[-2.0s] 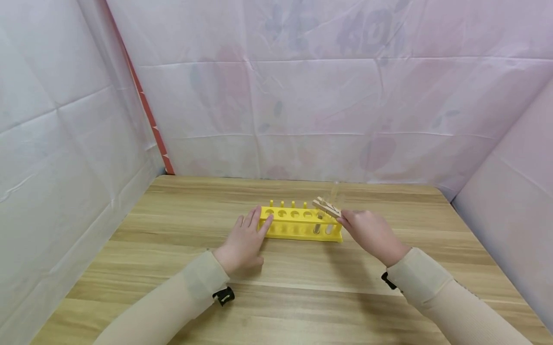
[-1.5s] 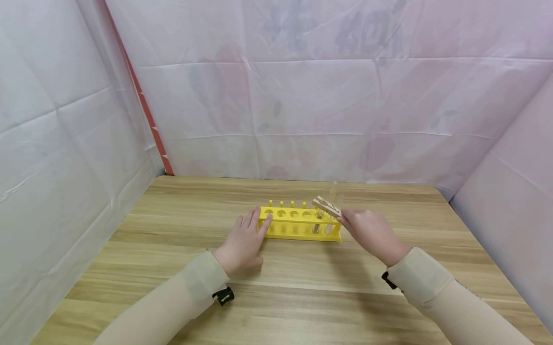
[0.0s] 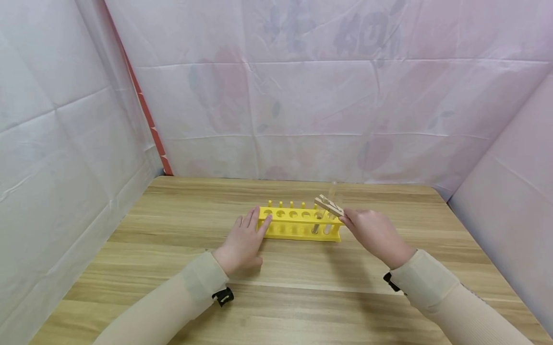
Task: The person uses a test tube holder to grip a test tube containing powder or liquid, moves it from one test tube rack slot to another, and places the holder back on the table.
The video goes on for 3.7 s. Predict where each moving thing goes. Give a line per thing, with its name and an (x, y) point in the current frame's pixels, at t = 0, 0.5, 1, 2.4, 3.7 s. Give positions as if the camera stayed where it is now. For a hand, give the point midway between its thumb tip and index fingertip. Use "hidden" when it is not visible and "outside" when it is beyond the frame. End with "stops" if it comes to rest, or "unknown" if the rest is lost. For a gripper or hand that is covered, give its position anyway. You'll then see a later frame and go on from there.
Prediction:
wooden test tube holder: (332, 207) (333, 206) (333, 206) (334, 201) (342, 199)
right hand: (354, 222) (357, 225) (358, 225) (359, 221) (365, 217)

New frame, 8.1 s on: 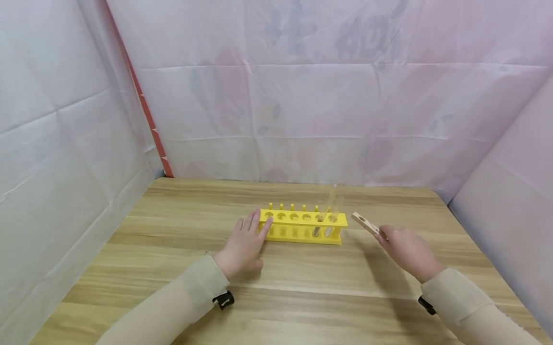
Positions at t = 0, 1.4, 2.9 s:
wooden test tube holder: (368, 225) (363, 239) (363, 240)
right hand: (392, 242) (386, 253) (387, 257)

